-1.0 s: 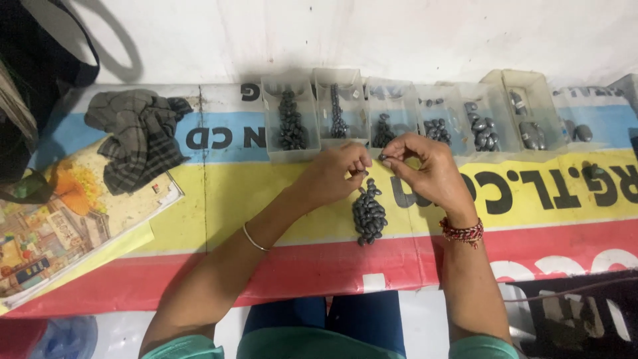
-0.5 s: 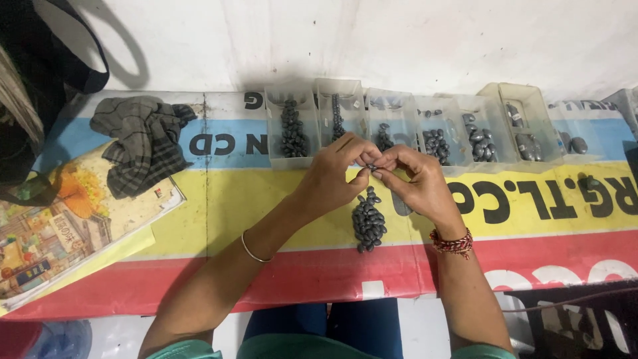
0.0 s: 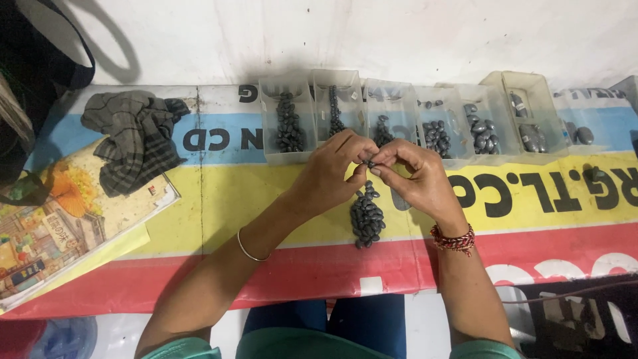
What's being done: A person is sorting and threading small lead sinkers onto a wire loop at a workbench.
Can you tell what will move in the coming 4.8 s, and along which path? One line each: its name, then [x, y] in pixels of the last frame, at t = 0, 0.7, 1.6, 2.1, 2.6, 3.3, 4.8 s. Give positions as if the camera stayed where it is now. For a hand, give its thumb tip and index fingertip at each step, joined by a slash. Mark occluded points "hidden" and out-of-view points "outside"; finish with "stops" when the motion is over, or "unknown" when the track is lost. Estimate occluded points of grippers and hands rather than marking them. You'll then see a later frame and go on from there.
small oval lead sinker: [372, 165] [391, 161] [374, 171] [372, 166] [382, 155] stops
left hand: [362, 164]/[374, 151] [359, 177]/[365, 173] [366, 172]/[366, 168] [365, 166]/[366, 160] [319, 125]/[319, 120] [360, 194]/[359, 192] [309, 118]/[310, 117]
right hand: [371, 169]/[372, 159] [392, 165]/[390, 155] [377, 175]/[374, 163] [372, 171]/[371, 160] [383, 161]/[382, 150] [389, 162]/[388, 154] [388, 162]/[385, 158]

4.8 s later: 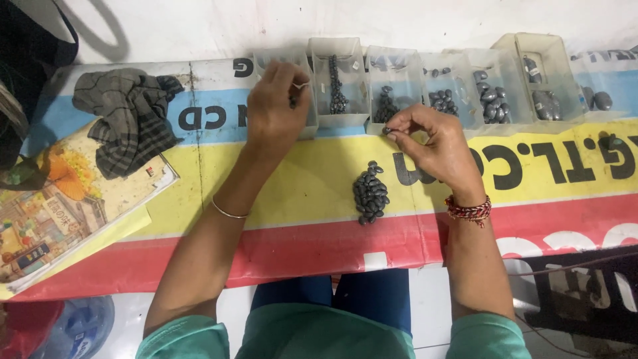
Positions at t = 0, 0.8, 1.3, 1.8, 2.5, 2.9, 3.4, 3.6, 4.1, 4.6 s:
small oval lead sinker: [387, 131] [386, 134] [382, 138] [380, 137] [396, 128] [393, 129] [376, 143] [378, 141] [383, 134] [389, 133]
small oval lead sinker: [373, 165] [373, 164] [376, 138] [374, 136] hidden hidden hidden hidden hidden hidden
small oval lead sinker: hidden hidden [378, 170] [378, 170] [378, 170] [374, 157] [369, 141] [372, 139] hidden hidden
left hand: [306, 89]/[306, 88] [372, 165]/[373, 159] [372, 136]/[376, 131] [370, 137]/[377, 127] [351, 133]/[356, 124] [379, 163]/[378, 161] [368, 143]/[379, 124] [368, 142]/[381, 120] [324, 104]/[328, 92] [362, 170]/[361, 165]
right hand: [390, 134]/[387, 129] [391, 139]/[389, 129] [385, 144]/[382, 132] [382, 143]/[381, 132] [398, 132]/[397, 122] [397, 135]/[396, 126] [379, 147]/[377, 137] [379, 146]/[379, 135] [384, 137]/[385, 132] [392, 136]/[390, 127]

